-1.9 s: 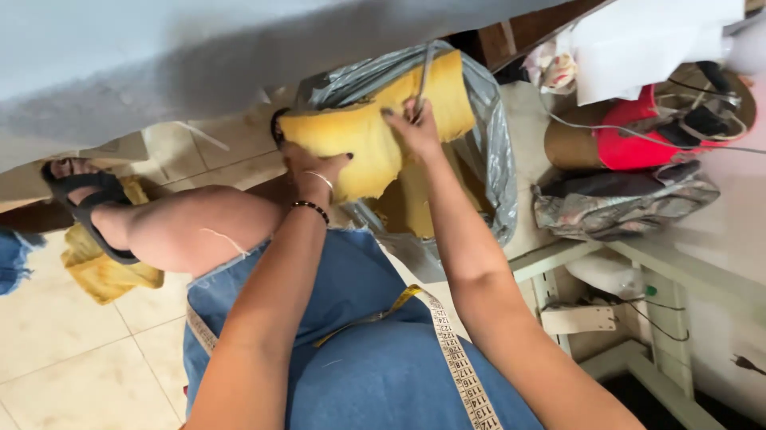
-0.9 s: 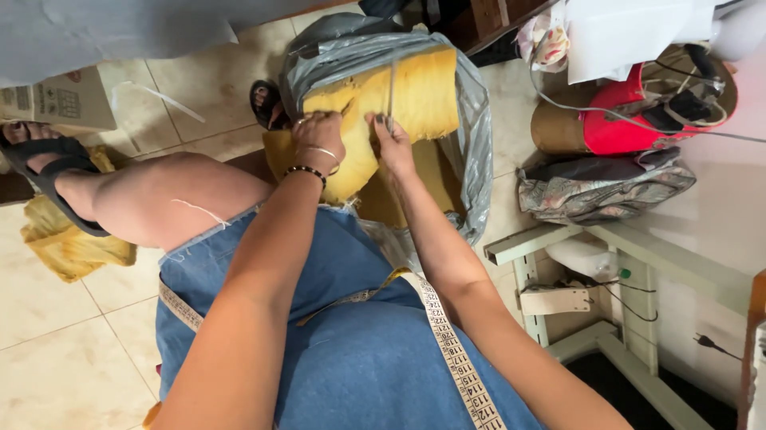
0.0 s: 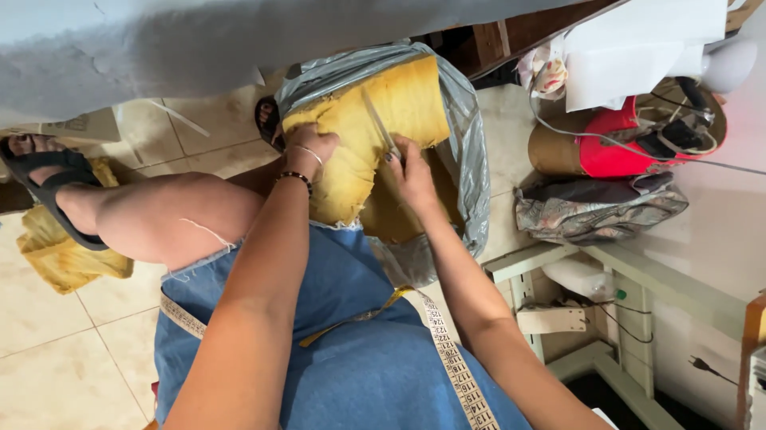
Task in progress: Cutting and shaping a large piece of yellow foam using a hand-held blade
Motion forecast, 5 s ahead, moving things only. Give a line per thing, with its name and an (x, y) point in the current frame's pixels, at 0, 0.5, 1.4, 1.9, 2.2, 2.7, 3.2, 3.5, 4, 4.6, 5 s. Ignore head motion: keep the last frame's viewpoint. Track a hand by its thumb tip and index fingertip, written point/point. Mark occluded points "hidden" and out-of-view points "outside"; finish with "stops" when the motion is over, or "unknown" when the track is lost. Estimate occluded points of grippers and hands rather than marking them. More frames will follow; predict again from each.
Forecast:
large yellow foam piece: (365, 129) (362, 129) (368, 132) (371, 139) (360, 125) (365, 132) (371, 114) (340, 108) (329, 108) (332, 101) (314, 99)
metal knife: (382, 129) (357, 141) (338, 109) (378, 206) (411, 191) (392, 78) (399, 72) (379, 82) (375, 84) (357, 101) (324, 101)
left hand: (333, 139)/(320, 133) (332, 125)/(317, 120) (348, 141)/(330, 139) (348, 137)/(332, 135) (345, 136)/(324, 128) (348, 149)/(335, 150) (332, 140)/(322, 142) (323, 126)/(319, 119) (341, 168)/(347, 127) (336, 133)/(332, 127) (320, 131)/(314, 130)
right hand: (389, 156)/(392, 138) (367, 160)/(361, 133) (368, 144)/(353, 122) (390, 225)/(379, 204) (420, 219)/(418, 203) (372, 121)/(391, 112) (377, 104)/(398, 95) (358, 94)/(381, 83) (354, 96)/(373, 83) (372, 133)/(368, 106) (346, 135)/(334, 110)

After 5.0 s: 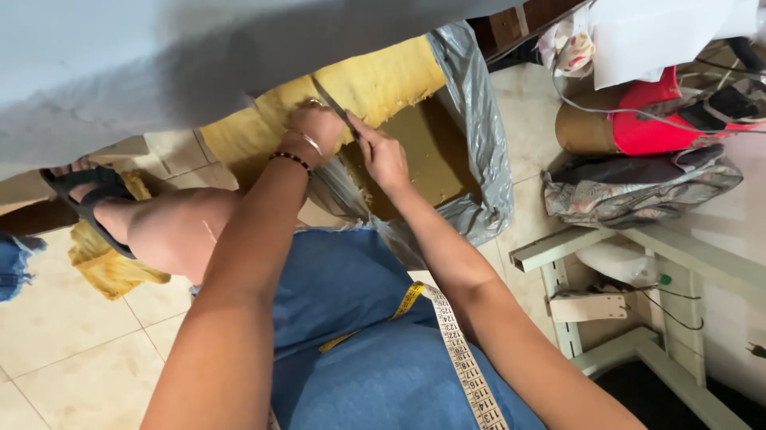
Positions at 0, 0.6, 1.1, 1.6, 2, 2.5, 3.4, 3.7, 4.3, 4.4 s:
large yellow foam piece: (326, 102) (332, 104) (338, 105) (336, 112) (335, 119) (348, 122) (364, 121) stops
metal knife: (334, 105) (354, 155) (368, 201) (409, 114) (341, 80) (348, 83) (379, 75) (375, 85) (364, 109) (377, 112)
left hand: (333, 134)/(327, 132) (339, 136)/(335, 134) (343, 130)/(340, 133) (356, 148)/(338, 139) (330, 129)/(295, 102) (328, 112)/(308, 121) (347, 121)/(342, 132) (341, 127)/(340, 141) (344, 93)/(328, 126) (341, 94)/(320, 123)
right hand: (359, 138)/(344, 113) (360, 172)/(348, 143) (380, 227)/(369, 207) (412, 155)/(412, 151) (333, 100)/(336, 101) (332, 102)/(338, 107) (369, 80)/(372, 81) (368, 80)/(368, 85) (369, 134)/(367, 123) (362, 147)/(365, 140)

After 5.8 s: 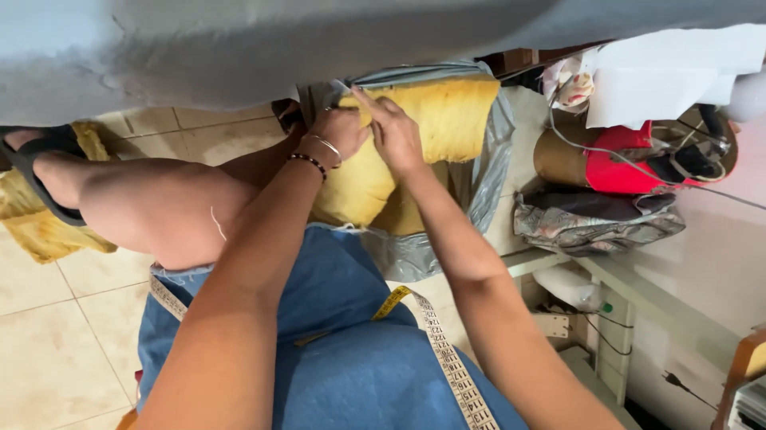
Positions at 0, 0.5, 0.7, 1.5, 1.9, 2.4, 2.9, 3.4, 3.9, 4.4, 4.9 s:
large yellow foam piece: (389, 137) (390, 134) (393, 132) (370, 111) (364, 119) (372, 111) (378, 119) (375, 117) stops
metal knife: (349, 91) (365, 119) (407, 173) (384, 131) (383, 125) (361, 100) (365, 134) (421, 176) (392, 93) stops
left hand: (369, 132)/(356, 127) (364, 128)/(350, 121) (360, 119)/(345, 118) (374, 132)/(331, 119) (341, 136)/(328, 127) (342, 120)/(329, 113) (359, 125)/(344, 123) (351, 119)/(334, 105) (367, 147)/(323, 138) (352, 117)/(331, 121) (365, 117)/(343, 127)
right hand: (373, 120)/(357, 97) (384, 137)/(370, 126) (428, 197)/(416, 175) (350, 148)/(361, 152) (369, 153)/(367, 158) (379, 132)/(367, 100) (374, 159)/(367, 129) (416, 200)/(419, 184) (362, 135)/(385, 117) (360, 117)/(389, 101) (366, 107)/(397, 98)

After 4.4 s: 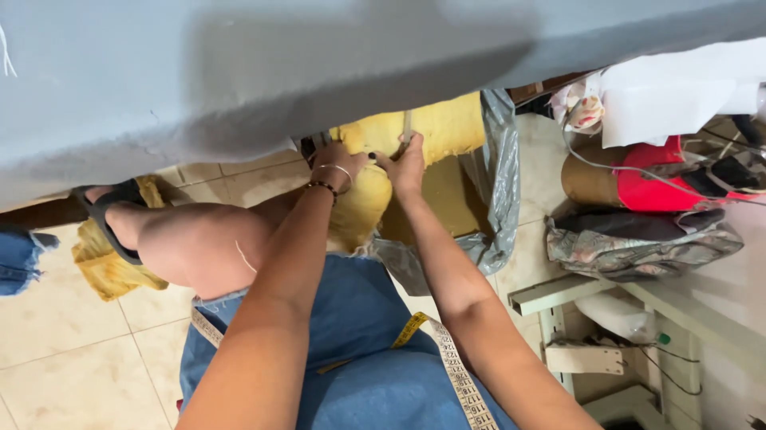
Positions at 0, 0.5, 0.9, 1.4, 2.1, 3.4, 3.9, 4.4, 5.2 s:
large yellow foam piece: (389, 146) (388, 148) (389, 159) (382, 157) (396, 153) (391, 152) (402, 151) (403, 142) (424, 123)
metal knife: (406, 127) (409, 130) (419, 118) (420, 118) (391, 148) (393, 116) (373, 120) (360, 129) hidden
left hand: (365, 155)/(347, 160) (376, 155)/(358, 165) (376, 163)/(365, 175) (365, 161)/(346, 161) (369, 168)/(349, 176) (352, 157)/(337, 158) (348, 184)/(332, 169) (385, 177)/(369, 179) (378, 215)/(365, 218)
right hand: (374, 153)/(401, 137) (380, 144)/(409, 133) (403, 117)/(427, 107) (392, 124)/(418, 118) (371, 171)/(371, 169) (373, 125)/(381, 130) (346, 150)/(369, 142) (338, 155)/(367, 139) (356, 113)/(369, 105)

